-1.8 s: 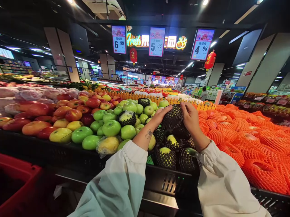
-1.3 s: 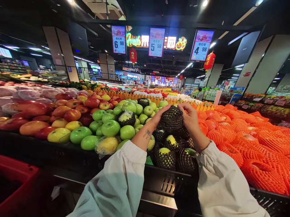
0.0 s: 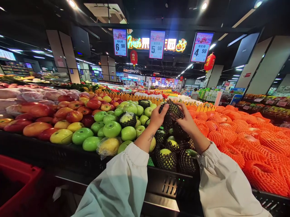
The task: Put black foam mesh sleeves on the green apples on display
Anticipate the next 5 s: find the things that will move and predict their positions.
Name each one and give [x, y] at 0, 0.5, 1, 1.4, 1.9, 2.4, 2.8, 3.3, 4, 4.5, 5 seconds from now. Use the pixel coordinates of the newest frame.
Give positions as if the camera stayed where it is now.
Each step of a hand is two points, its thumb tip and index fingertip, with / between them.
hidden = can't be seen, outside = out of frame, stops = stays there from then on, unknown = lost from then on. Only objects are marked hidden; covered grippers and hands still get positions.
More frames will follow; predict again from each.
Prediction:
black foam mesh sleeve: [172, 114] [183, 107] [180, 108] [170, 111] [169, 113] [185, 108] [186, 109] [185, 110] [182, 112] [177, 116] [165, 113]
green apple: [173, 115] [185, 108] [183, 109] [172, 114] [172, 114] [187, 109] [189, 108] [189, 110] [183, 112] [175, 116] [164, 114]
left hand: [169, 103]/[168, 111] [176, 111]/[170, 113] [171, 107]/[166, 107] [164, 103]/[159, 100] [164, 102]/[163, 101] [179, 118]/[176, 111] [181, 120]/[172, 113] [183, 120]/[174, 120] [180, 121]/[174, 104] [177, 127]/[177, 107] [166, 121]/[164, 108]
right hand: [170, 118]/[173, 105] [181, 106]/[187, 103] [181, 106]/[188, 103] [168, 118]/[175, 104] [168, 118]/[171, 104] [191, 103]/[190, 107] [197, 101]/[193, 103] [195, 105]/[194, 108] [186, 105]/[187, 111] [171, 112]/[174, 111] [182, 103]/[186, 101]

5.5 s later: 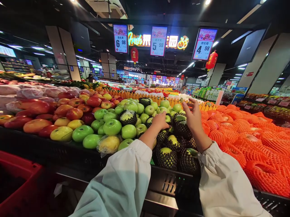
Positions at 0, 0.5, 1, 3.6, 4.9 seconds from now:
black foam mesh sleeve: hidden hidden hidden [37, 112] [185, 102]
left hand: [170, 127]/[166, 115] [170, 126]/[165, 117] [168, 127]/[166, 118] [46, 111]/[50, 112] [171, 106]/[169, 108]
right hand: [182, 102]/[186, 100] [182, 102]/[186, 100] [182, 103]/[186, 100] [181, 107]/[182, 109] [182, 106]/[183, 101]

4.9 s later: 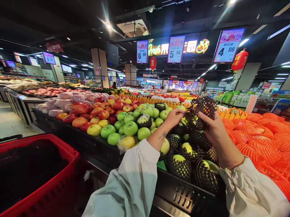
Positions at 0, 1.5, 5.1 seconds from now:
black foam mesh sleeve: [202, 109] [214, 110] [186, 115]
green apple: [181, 110] [187, 123] [186, 119]
left hand: [186, 112]/[184, 114] [189, 134]/[189, 117] [185, 107]/[187, 114]
right hand: [198, 113]/[200, 107] [212, 106]/[216, 102] unknown

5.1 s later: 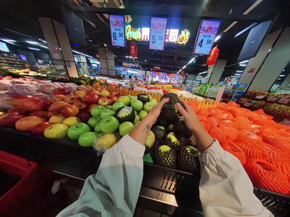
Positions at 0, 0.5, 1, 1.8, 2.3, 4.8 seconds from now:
black foam mesh sleeve: [170, 105] [175, 104] [171, 106] [174, 104] [182, 100] [167, 119]
green apple: [170, 109] [176, 107] [174, 109] [181, 103] [186, 101] [168, 117]
left hand: [169, 97]/[171, 104] [174, 98]/[173, 102] [162, 90]/[162, 94] [167, 93]/[167, 95] [179, 112]/[179, 90] unknown

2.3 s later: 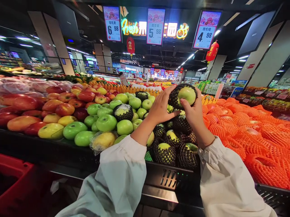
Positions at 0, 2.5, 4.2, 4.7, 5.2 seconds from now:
black foam mesh sleeve: [181, 96] [166, 117] [166, 120] stops
green apple: [186, 97] [167, 115] stops
black foam mesh sleeve: hidden hidden hidden outside [115, 209]
right hand: [180, 99]/[189, 87] [162, 122]/[164, 110] [198, 94]/[192, 92] [199, 93]/[195, 91] unknown

